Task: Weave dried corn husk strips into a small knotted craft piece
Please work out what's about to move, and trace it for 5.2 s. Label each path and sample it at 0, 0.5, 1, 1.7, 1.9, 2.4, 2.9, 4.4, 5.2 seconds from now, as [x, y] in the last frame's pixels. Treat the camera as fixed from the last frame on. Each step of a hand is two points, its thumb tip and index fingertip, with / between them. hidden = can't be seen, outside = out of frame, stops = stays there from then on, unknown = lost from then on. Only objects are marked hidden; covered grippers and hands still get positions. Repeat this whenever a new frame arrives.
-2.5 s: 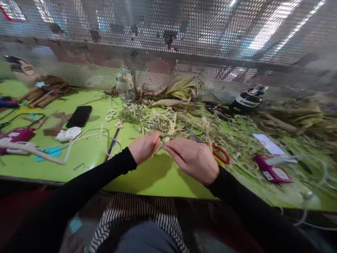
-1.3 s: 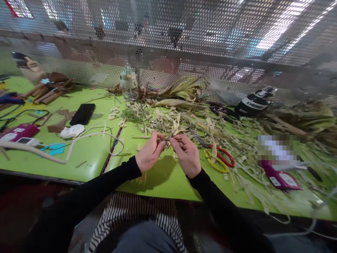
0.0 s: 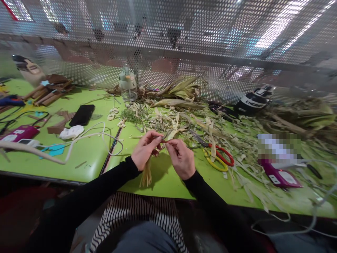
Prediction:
knotted corn husk strips: [155, 152] [155, 152] [157, 149] [162, 162] [171, 157] [163, 162] [165, 159] [152, 154] [158, 145]
left hand: [163, 137]/[160, 138] [159, 136]/[158, 137] [163, 143]/[161, 145] [163, 152]/[165, 152] [164, 149]/[168, 150] [163, 149]/[157, 146] [164, 149]/[160, 148] [156, 144]/[154, 142] [158, 143]/[159, 142]
right hand: [168, 145]/[168, 146] [165, 150]/[163, 152] [167, 139]/[167, 143] [162, 149]/[163, 152] [162, 149]/[162, 152] [169, 149]/[173, 151] [162, 139]/[159, 135] [160, 143]/[157, 142] [164, 143]/[164, 145]

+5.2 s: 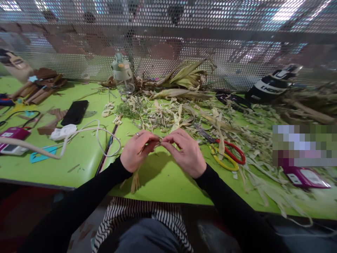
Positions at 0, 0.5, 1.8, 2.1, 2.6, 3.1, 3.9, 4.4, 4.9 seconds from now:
knotted corn husk strips: [157, 145] [151, 149] [167, 153] [158, 159] [155, 160] [151, 159] [150, 163] [156, 161] [158, 160]
left hand: [156, 143]/[158, 141] [153, 136]/[152, 139] [160, 148]/[157, 150] [158, 139]/[157, 140] [157, 143]/[157, 142] [158, 141]/[154, 140] [154, 143]/[158, 139] [157, 146]/[157, 147] [157, 145]/[155, 146]
right hand: [163, 142]/[163, 144] [166, 140]/[167, 148] [165, 135]/[167, 139] [163, 138]/[164, 142] [159, 143]/[160, 146] [159, 143]/[156, 140] [160, 142]/[161, 146] [160, 144]/[161, 146] [161, 141]/[163, 144]

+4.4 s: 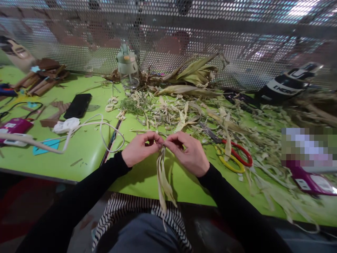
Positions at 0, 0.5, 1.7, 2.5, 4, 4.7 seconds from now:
knotted corn husk strips: [161, 160] [163, 159] [153, 153] [162, 155] [147, 158] [162, 143]
left hand: [163, 144]/[162, 145] [163, 143]/[160, 144] [154, 137]/[153, 141] [160, 139]/[156, 142] [162, 130]/[158, 133] [171, 129]/[169, 127]
right hand: [165, 142]/[167, 144] [167, 139]/[169, 142] [168, 141]/[172, 144] [171, 139]/[168, 142] [151, 167]/[154, 172] [174, 132]/[173, 135]

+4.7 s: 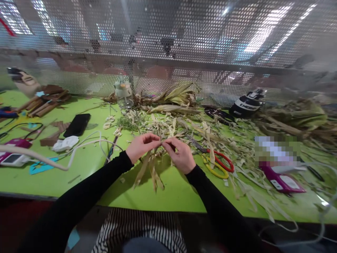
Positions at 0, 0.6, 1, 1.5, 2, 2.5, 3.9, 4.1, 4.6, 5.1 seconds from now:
knotted corn husk strips: [154, 155] [152, 157] [151, 157] [154, 164] [152, 163] [150, 160] [146, 149] [146, 151] [145, 152] [144, 157]
red and yellow handled scissors: [210, 157] [210, 157] [210, 157] [210, 157] [210, 157] [210, 159] [188, 156] [184, 166] [184, 169] [193, 180]
left hand: [160, 141]/[159, 140] [160, 143]/[157, 141] [158, 142]/[155, 142] [162, 164]/[161, 164] [162, 153]/[160, 145] [158, 147]/[157, 144] [149, 134]/[148, 132] [150, 136]/[149, 131] [153, 139]/[150, 134] [155, 152]/[157, 142]
right hand: [163, 144]/[163, 146] [160, 150]/[159, 152] [160, 152]/[159, 155] [165, 152]/[164, 155] [162, 151]/[158, 153] [222, 160]/[221, 161] [195, 153]/[185, 164] [190, 167]/[181, 174] [193, 170]/[178, 177] [203, 188]/[188, 189]

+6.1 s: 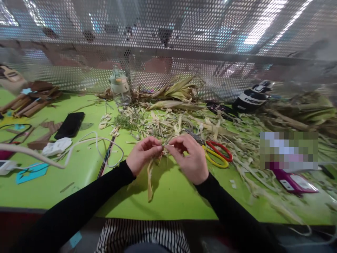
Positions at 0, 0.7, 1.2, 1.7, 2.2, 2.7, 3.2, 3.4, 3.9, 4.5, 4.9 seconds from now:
knotted corn husk strips: [155, 159] [158, 154] [161, 154] [161, 163] [157, 162] [157, 158] [160, 155] [160, 153] [158, 168] [150, 160] [163, 165]
left hand: [163, 146]/[158, 145] [162, 149]/[163, 142] [160, 150]/[160, 150] [167, 154]/[166, 155] [164, 147]/[162, 147] [165, 149]/[159, 145] [161, 153]/[161, 150] [163, 151]/[161, 148] [169, 155]/[163, 157] [159, 146]/[154, 148] [168, 165]/[163, 164]
right hand: [166, 145]/[168, 145] [166, 152]/[165, 154] [165, 152]/[165, 156] [172, 150]/[171, 152] [167, 149]/[166, 150] [167, 147]/[169, 147] [162, 151]/[163, 154] [165, 150]/[165, 152] [169, 148]/[168, 152] [167, 152]/[163, 153] [169, 151]/[170, 154]

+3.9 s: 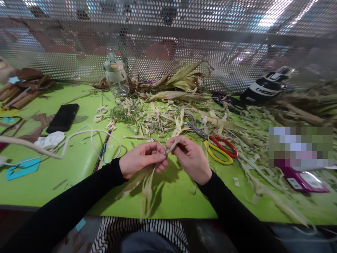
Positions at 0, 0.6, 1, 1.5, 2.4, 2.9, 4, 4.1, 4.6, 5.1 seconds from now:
knotted corn husk strips: [156, 166] [148, 157] [162, 163] [146, 156] [155, 160] [166, 157] [151, 156] [151, 154] [154, 157] [162, 152]
left hand: [169, 153]/[163, 154] [159, 142]/[153, 143] [168, 163]/[162, 161] [158, 140]/[155, 141] [167, 151]/[162, 152] [165, 164]/[162, 164] [162, 140]/[157, 143] [160, 139]/[155, 141] [160, 139]/[157, 141] [167, 141]/[162, 139]
right hand: [170, 144]/[168, 148] [167, 148]/[163, 149] [169, 147]/[170, 151] [172, 144]/[172, 146] [175, 141]/[174, 143] [166, 149]/[169, 152] [163, 147]/[164, 151] [166, 146]/[166, 149] [169, 145]/[169, 149] [176, 137]/[175, 141]

